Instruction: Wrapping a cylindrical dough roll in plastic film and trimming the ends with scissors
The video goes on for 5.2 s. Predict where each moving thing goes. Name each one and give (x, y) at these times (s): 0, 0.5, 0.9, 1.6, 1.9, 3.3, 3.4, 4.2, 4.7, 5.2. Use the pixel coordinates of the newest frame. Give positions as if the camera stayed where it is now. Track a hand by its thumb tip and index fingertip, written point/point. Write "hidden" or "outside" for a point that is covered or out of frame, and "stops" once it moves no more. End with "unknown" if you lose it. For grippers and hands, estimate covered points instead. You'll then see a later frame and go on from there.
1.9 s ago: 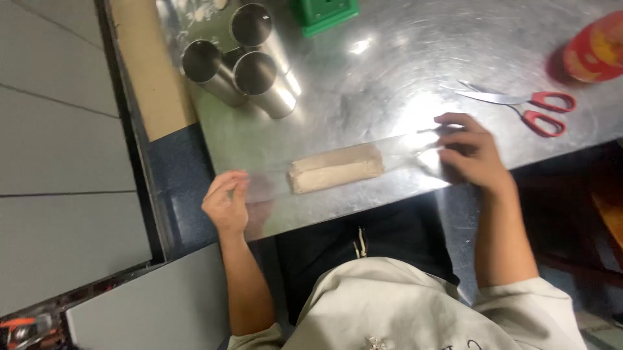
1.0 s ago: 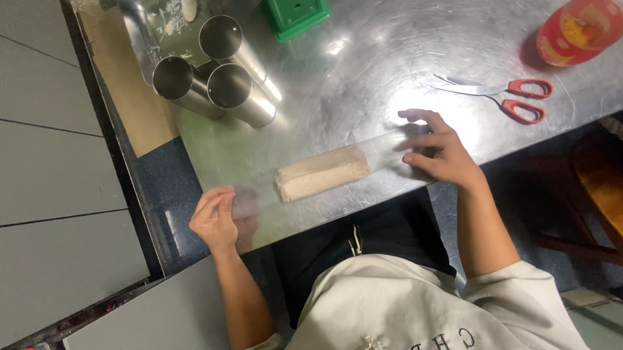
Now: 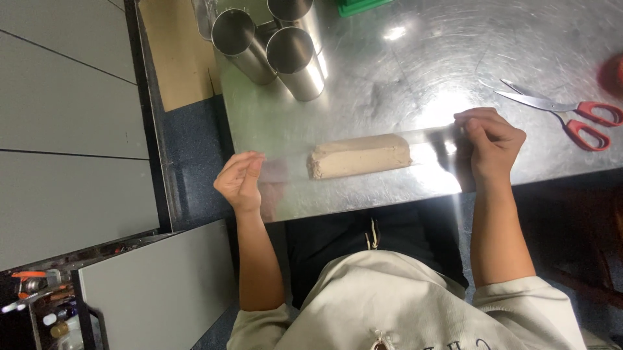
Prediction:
dough roll in clear plastic film: (359, 157) (358, 156) (357, 156) (359, 155) (352, 156) (348, 158) (347, 159) (358, 152) stops
left hand: (259, 158)/(262, 160) (261, 156)/(256, 157) (255, 149)/(250, 154) (251, 164)/(227, 137) (339, 160)/(337, 125) (324, 154)/(321, 163) (325, 154)/(323, 164) (215, 141)/(221, 148) (260, 166)/(261, 169) (262, 157)/(263, 159)
right hand: (467, 118)/(459, 124) (469, 118)/(465, 123) (470, 109)/(466, 115) (479, 129)/(505, 77) (355, 149)/(361, 131) (338, 149)/(346, 152) (343, 148)/(350, 153) (486, 124)/(486, 119) (474, 137)/(472, 137) (446, 142)/(450, 138)

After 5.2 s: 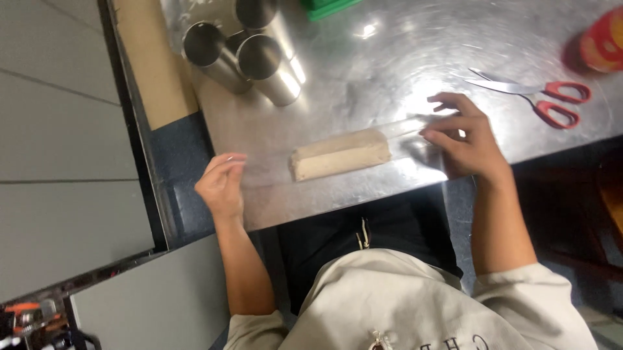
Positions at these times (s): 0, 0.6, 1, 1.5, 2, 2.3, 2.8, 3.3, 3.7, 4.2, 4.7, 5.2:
left hand: (244, 163)/(246, 166) (236, 158)/(237, 160) (237, 157)/(239, 158) (231, 159)/(235, 159) (232, 160)/(238, 161) (231, 159)/(235, 162) (232, 159)/(233, 165) (228, 160)/(229, 165) (230, 164)/(227, 168) (321, 164)/(303, 132) (313, 156)/(312, 155) (272, 168)/(273, 167)
right hand: (423, 133)/(426, 129) (435, 112)/(431, 119) (440, 107)/(435, 109) (453, 110)/(445, 116) (447, 113)/(441, 120) (445, 116)/(442, 118) (449, 103)/(447, 113) (452, 101)/(446, 108) (449, 96)/(446, 101) (358, 163)/(363, 111) (353, 139)/(356, 136) (359, 138)/(363, 135)

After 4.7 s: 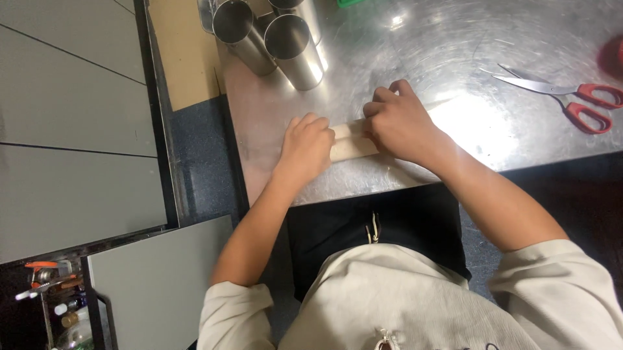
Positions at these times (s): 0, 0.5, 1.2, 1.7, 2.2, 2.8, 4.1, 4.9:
dough roll in clear plastic film: (356, 140) (356, 140) (355, 140) (357, 138) (360, 140) (359, 140) (436, 129) (421, 126)
left hand: (330, 145)/(329, 145) (289, 153)/(290, 153) (323, 146)/(324, 147) (310, 153)/(309, 163) (269, 180)/(273, 178) (280, 168)/(274, 171) (396, 89)/(390, 65) (428, 213)/(426, 217)
right hand: (371, 132)/(375, 129) (378, 130)/(383, 127) (379, 129)/(384, 129) (413, 147)/(418, 150) (457, 162)/(448, 160) (430, 138)/(436, 91) (473, 238)/(477, 243) (463, 205)/(475, 183)

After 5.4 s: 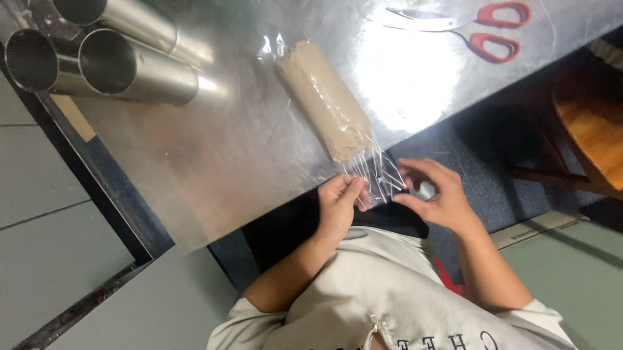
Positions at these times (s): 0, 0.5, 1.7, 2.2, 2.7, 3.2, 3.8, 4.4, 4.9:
left hand: (360, 179)/(365, 184) (359, 178)/(364, 187) (363, 172)/(365, 185) (360, 174)/(346, 174) (344, 168)/(353, 172) (357, 171)/(361, 183) (357, 179)/(362, 192) (374, 175)/(363, 176) (363, 172)/(373, 181)
right hand: (394, 197)/(400, 161) (391, 192)/(397, 167) (410, 175)/(405, 165) (385, 151)/(386, 158) (386, 151)/(385, 158) (369, 170)/(376, 175) (355, 170)/(357, 173) (364, 172)/(371, 186) (405, 164)/(390, 158)

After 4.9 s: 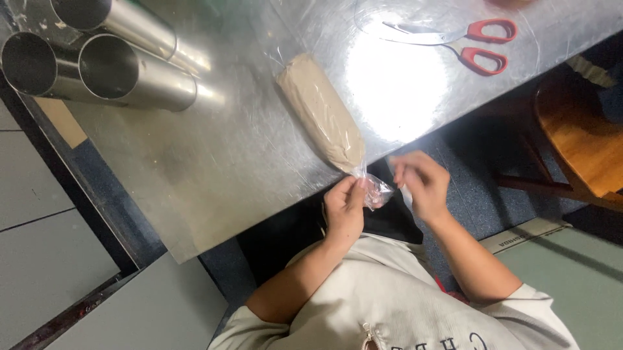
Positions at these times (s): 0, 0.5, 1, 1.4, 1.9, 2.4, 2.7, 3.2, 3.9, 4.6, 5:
left hand: (362, 179)/(372, 188) (360, 183)/(363, 193) (362, 173)/(374, 189) (352, 187)/(355, 176) (357, 182)/(363, 179) (351, 189)/(361, 206) (358, 191)/(368, 208) (361, 199)/(370, 216) (352, 179)/(359, 170) (364, 178)/(372, 181) (366, 178)/(371, 170)
right hand: (405, 171)/(390, 165) (362, 176)/(361, 176) (360, 179)/(363, 172) (367, 173)/(363, 173) (382, 175)/(377, 174) (344, 174)/(346, 182) (354, 179)/(350, 180) (352, 182)/(351, 189) (364, 182)/(363, 179) (367, 186)/(364, 188) (373, 192)/(374, 186)

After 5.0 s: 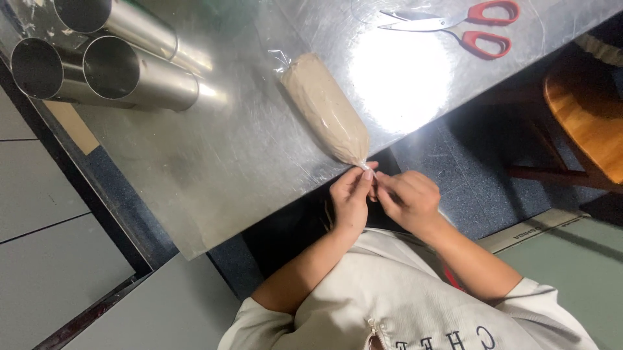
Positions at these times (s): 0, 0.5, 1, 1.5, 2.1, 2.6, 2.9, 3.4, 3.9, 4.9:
red-handled scissors: (456, 24) (456, 24) (458, 20) (462, 33) (438, 160) (411, 168) (410, 166) (409, 167) (415, 167) (404, 168)
left hand: (369, 171)/(374, 163) (375, 178)/(377, 174) (375, 187)/(377, 196) (380, 188)/(381, 193) (379, 193)/(385, 203) (382, 193)/(389, 195) (382, 191)/(383, 205) (381, 191)/(386, 196) (381, 192)/(381, 205) (384, 193)/(383, 201)
right hand: (376, 184)/(378, 178) (381, 198)/(375, 193) (474, 31)/(490, 18) (468, 37)/(486, 42) (472, 187)/(459, 171) (440, 185)/(441, 179) (439, 181)/(439, 173) (436, 188)/(458, 171) (441, 192)/(465, 167) (425, 197)/(449, 157)

